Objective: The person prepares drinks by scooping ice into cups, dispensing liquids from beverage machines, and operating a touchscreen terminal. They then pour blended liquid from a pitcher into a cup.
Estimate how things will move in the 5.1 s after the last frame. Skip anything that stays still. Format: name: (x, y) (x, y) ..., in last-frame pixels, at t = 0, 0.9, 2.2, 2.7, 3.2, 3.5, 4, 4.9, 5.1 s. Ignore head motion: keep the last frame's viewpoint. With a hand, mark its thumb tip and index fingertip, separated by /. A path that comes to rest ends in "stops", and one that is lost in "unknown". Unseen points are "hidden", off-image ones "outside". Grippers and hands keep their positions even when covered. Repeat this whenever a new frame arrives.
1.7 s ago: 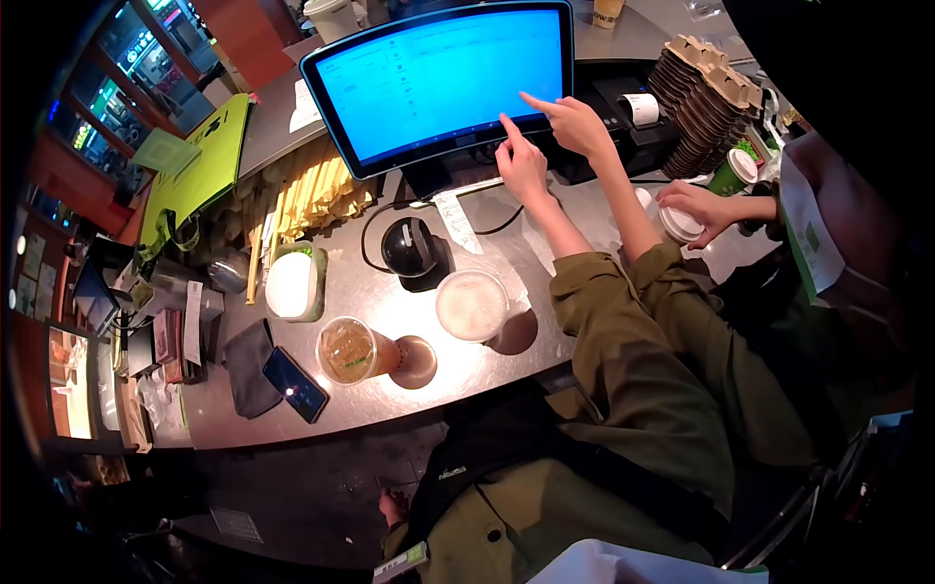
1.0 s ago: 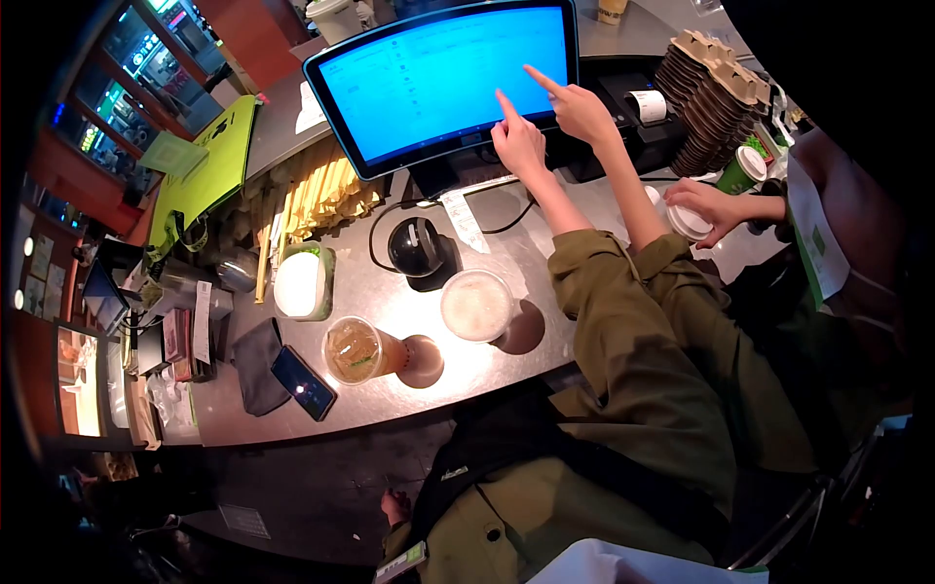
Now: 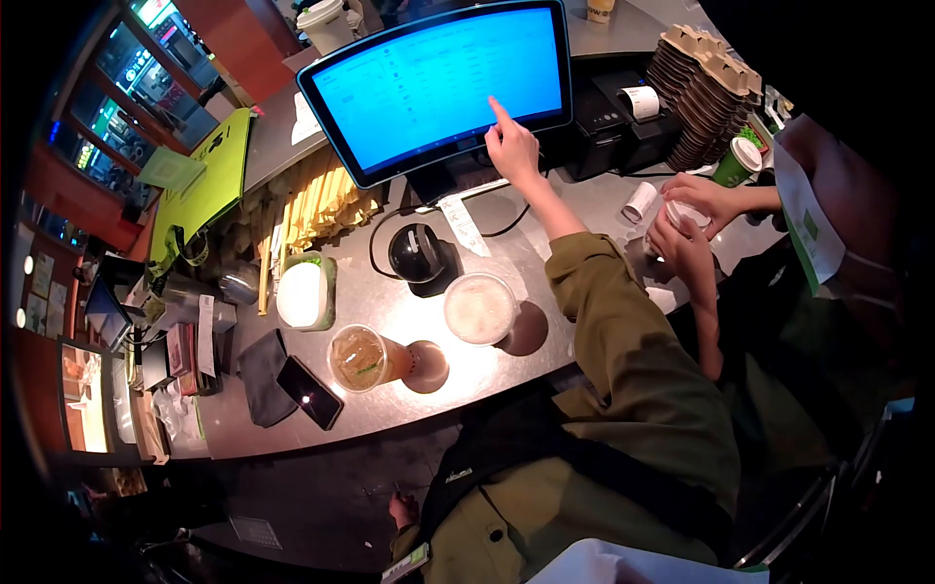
right hand: (493, 129)/(493, 96) (493, 142)/(489, 110) (485, 142)/(481, 112) (485, 133)/(479, 102) (490, 132)/(486, 104) (493, 133)/(489, 107) (497, 140)/(495, 113) (507, 166)/(505, 146) (504, 169)/(502, 150)

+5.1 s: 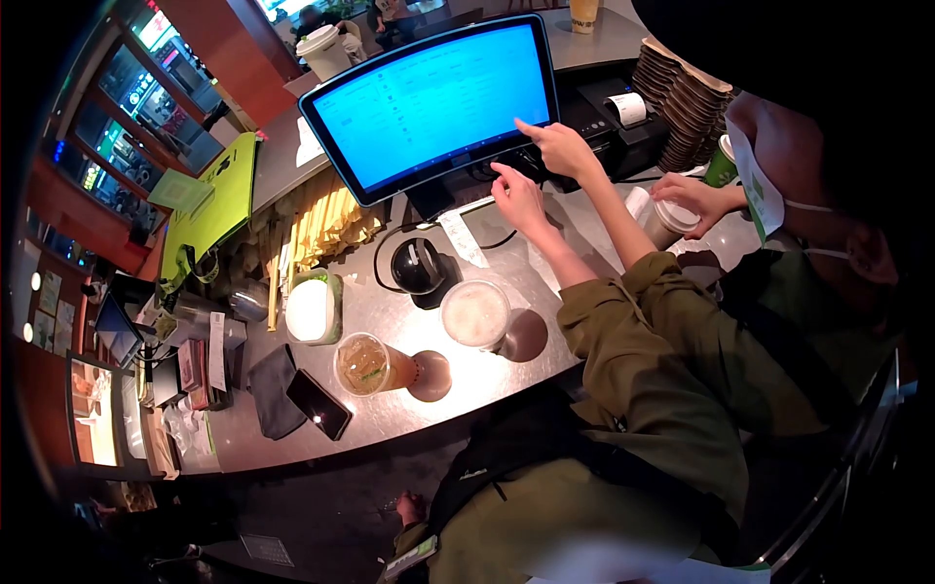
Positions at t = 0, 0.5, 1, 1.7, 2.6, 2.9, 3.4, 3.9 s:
left hand: (408, 489)/(409, 494) (405, 486)/(413, 488) (415, 498)/(425, 498) outside outside outside unknown
right hand: (497, 181)/(494, 164) (504, 183)/(502, 165) (563, 374)/(565, 351) outside outside outside outside outside

